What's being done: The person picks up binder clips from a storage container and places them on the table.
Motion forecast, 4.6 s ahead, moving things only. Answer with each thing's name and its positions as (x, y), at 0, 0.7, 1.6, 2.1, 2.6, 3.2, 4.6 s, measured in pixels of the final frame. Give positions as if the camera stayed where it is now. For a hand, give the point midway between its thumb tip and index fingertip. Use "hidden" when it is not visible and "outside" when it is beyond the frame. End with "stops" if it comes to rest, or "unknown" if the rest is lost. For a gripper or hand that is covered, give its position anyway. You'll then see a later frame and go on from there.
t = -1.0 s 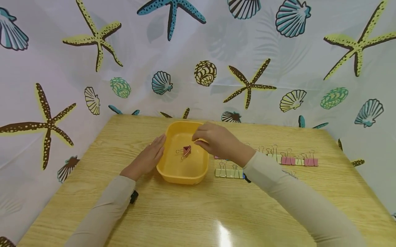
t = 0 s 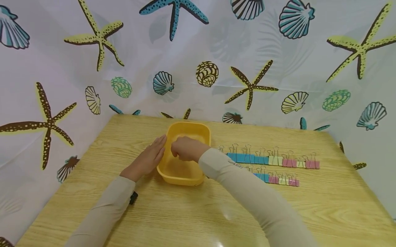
pink binder clip: hidden hidden (186, 157) (189, 152) (236, 144) (299, 167) (306, 183)
right hand: (181, 156) (183, 154) (183, 154) (189, 145) (236, 136) (296, 156) (300, 169)

